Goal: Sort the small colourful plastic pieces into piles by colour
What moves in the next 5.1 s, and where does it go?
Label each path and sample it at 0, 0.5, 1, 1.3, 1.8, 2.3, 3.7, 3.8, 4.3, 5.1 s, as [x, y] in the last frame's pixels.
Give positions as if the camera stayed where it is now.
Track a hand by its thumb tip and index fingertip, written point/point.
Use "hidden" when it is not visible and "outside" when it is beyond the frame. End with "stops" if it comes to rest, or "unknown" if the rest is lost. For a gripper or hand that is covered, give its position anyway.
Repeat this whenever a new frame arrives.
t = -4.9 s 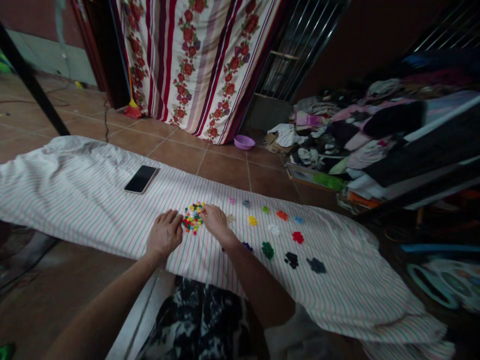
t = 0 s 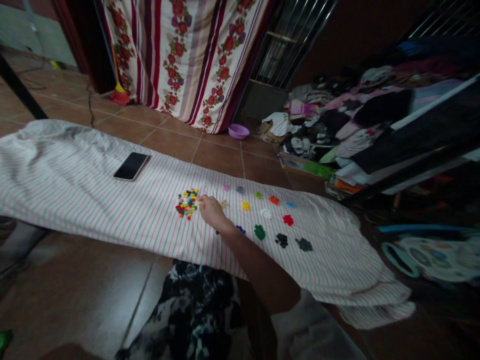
small yellow plastic piece: [199, 201] [197, 201] [201, 203] [201, 203] [204, 203] [223, 199] [248, 203] [248, 203] [247, 203] hidden
right hand: [203, 204]/[198, 200] [202, 205]/[197, 203] [201, 205]/[198, 204] [202, 205]/[200, 205] [204, 206]/[202, 206] [221, 200]/[221, 199] [253, 205]/[245, 204] [253, 205]/[245, 204] [252, 204]/[245, 202] [225, 194]/[219, 193]

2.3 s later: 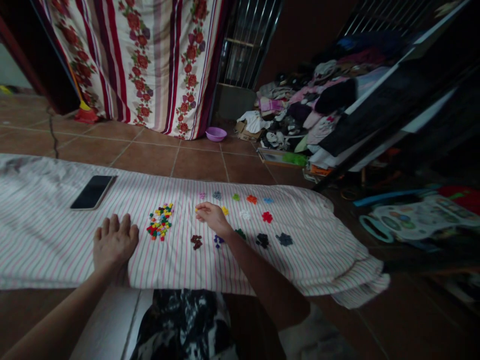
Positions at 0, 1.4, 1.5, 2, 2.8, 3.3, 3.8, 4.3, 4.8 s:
small yellow plastic piece: [197, 209] [226, 207] [226, 207] [225, 207] hidden hidden hidden hidden hidden
small green plastic piece: hidden hidden hidden hidden hidden hidden [170, 207] [175, 206] [182, 204]
right hand: [195, 211]/[195, 210] [231, 208]/[224, 208] [231, 209]/[223, 209] [230, 208]/[224, 207] [200, 204]/[194, 203] [173, 210]/[165, 212] [174, 210]/[168, 209] [176, 208]/[176, 206] [184, 208]/[182, 204]

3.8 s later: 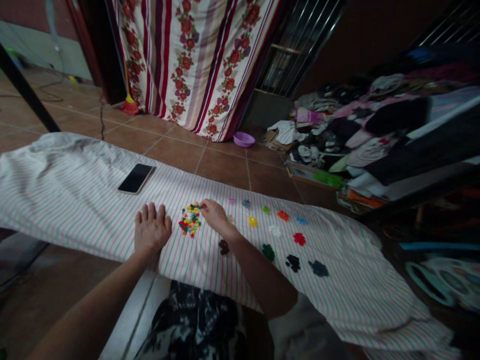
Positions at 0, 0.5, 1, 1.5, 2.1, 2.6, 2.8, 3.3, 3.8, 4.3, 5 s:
small green plastic piece: [200, 206] [205, 206] [212, 206] [229, 207] [248, 211] [283, 217] [283, 230] [272, 247] [272, 247] hidden hidden
right hand: [203, 211]/[198, 208] [206, 208]/[206, 206] [213, 210]/[212, 206] [229, 212]/[226, 207] [249, 216]/[246, 212] [285, 222]/[281, 218] [285, 233]/[281, 229] [279, 253]/[271, 250] [279, 254]/[269, 249] [292, 254]/[282, 250] [287, 263]/[284, 253]

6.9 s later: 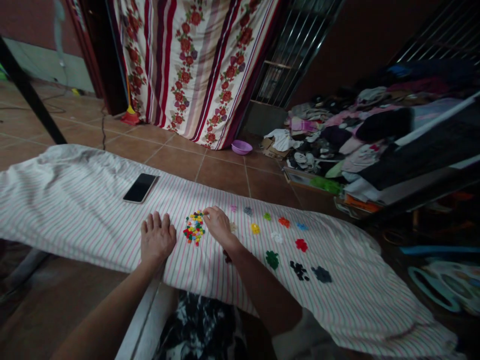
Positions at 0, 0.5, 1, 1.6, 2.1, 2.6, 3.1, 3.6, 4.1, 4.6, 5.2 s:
small green plastic piece: hidden hidden [201, 212] [216, 217] [242, 222] [262, 230] [274, 234] [277, 258] stops
right hand: [206, 217]/[202, 216] [204, 217]/[201, 218] [204, 216]/[199, 214] [217, 219]/[214, 219] [244, 227]/[240, 223] [263, 234]/[260, 230] [275, 238]/[271, 233] [282, 262]/[274, 257] [281, 268]/[273, 261] [285, 271]/[277, 261] [286, 267]/[278, 255]

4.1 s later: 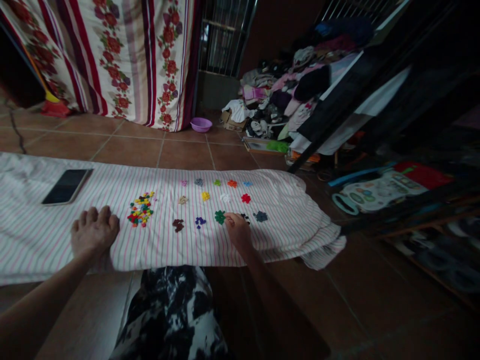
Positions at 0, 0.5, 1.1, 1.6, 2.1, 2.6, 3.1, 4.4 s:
small dark plastic piece: hidden hidden hidden hidden hidden hidden [153, 207] [229, 218]
right hand: [228, 220]/[223, 217] [231, 221]/[225, 216] [232, 218]/[227, 211] [230, 216]/[227, 210] [196, 210]/[191, 207] [158, 208]/[150, 208] [156, 212]/[150, 211] [229, 222]/[229, 214]

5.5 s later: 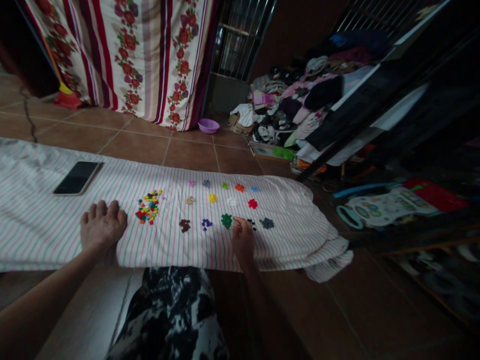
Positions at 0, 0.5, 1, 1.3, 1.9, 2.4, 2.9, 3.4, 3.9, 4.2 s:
right hand: [238, 225]/[233, 220] [241, 229]/[234, 221] [254, 226]/[250, 221] [248, 226]/[252, 220] [242, 220]/[242, 217] [245, 221]/[242, 221] [245, 221]/[243, 221] [275, 231]/[271, 226] [265, 231]/[257, 225] [263, 229]/[256, 223]

